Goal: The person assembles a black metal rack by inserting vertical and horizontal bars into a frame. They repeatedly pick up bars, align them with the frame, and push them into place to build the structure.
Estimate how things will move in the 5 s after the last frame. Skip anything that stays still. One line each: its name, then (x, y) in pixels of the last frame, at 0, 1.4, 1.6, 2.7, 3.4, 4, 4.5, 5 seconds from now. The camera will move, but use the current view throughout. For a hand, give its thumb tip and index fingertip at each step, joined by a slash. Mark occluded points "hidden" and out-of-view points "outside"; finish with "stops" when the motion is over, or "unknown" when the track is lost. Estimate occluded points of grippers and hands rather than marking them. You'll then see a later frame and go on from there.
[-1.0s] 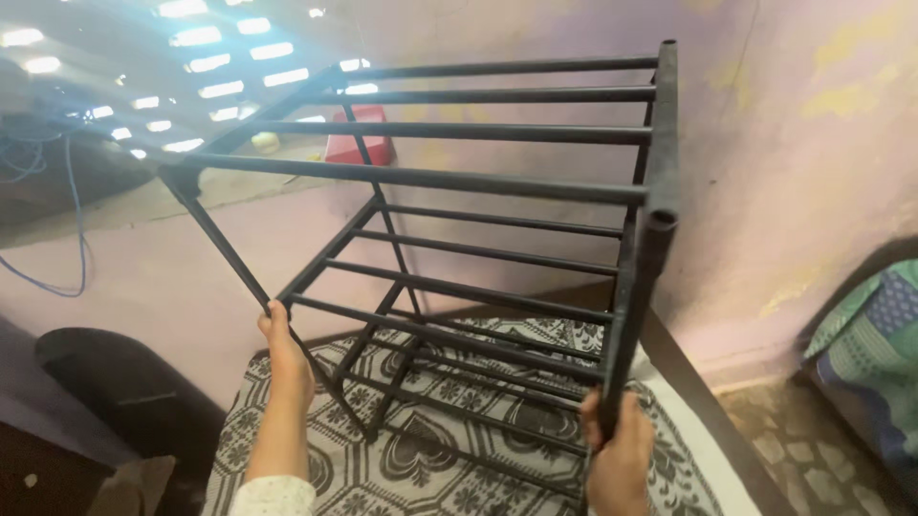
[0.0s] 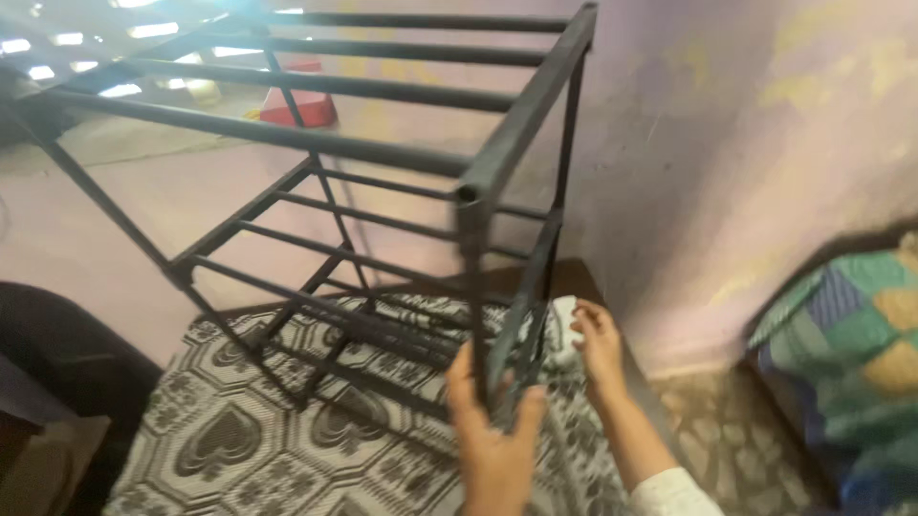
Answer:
black metal rack: (373, 236) (336, 272) (317, 269) (331, 308) (217, 325) (295, 282) (320, 264) (364, 247)
left hand: (534, 398)/(470, 347) (110, 422)/(136, 393) (116, 345)/(132, 324) (42, 400)/(67, 356) (29, 395)/(25, 355) (53, 346)/outside outside (25, 264)/outside
right hand: (578, 314)/(576, 304) (536, 360)/(503, 374) (471, 415)/(450, 411) (70, 503)/outside outside (123, 319)/(67, 245) (557, 113)/(537, 128) (586, 158)/(561, 173)

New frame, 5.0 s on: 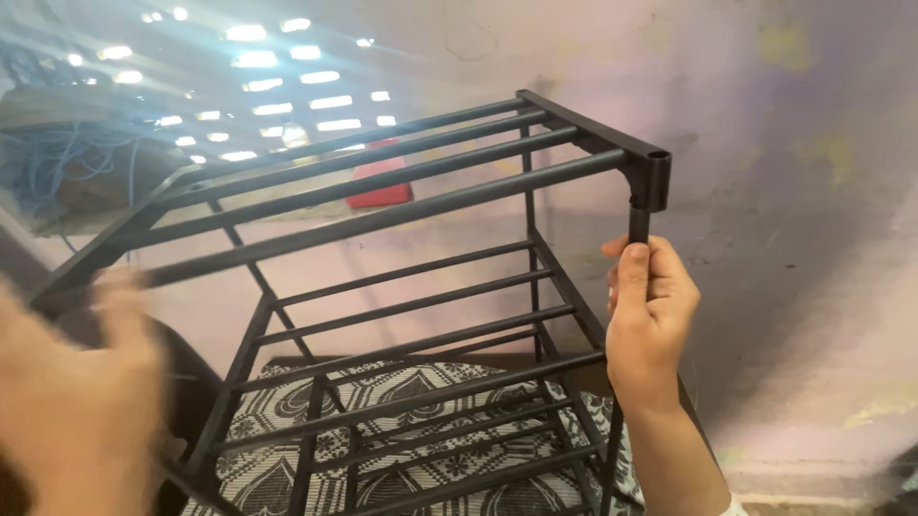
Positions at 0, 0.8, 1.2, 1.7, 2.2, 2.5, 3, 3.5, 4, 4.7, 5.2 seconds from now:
black metal rack: (409, 308) (428, 310) (437, 299) (432, 281) (384, 310) (381, 303) (367, 314) (387, 321) (385, 318) (403, 324) (392, 324)
left hand: (145, 301)/(36, 260) (599, 208)/(647, 170) (611, 240)/(644, 171) (622, 242)/(629, 189) (256, 201)/(242, 152) (111, 179)/(102, 182) (149, 235)/(117, 199) (138, 180)/(167, 182) (128, 173)/(181, 178) (81, 180)/(132, 178) (225, 389)/(261, 373)
right hand: (633, 243)/(607, 255) (629, 267)/(605, 279) (678, 243)/(651, 201) (667, 237)/(641, 193) (700, 111)/(636, 109) (521, 105)/(540, 87) (551, 160)/(560, 109) (582, 91)/(574, 94) (563, 85)/(560, 93) (620, 168)/(626, 153) (601, 297)/(564, 304)

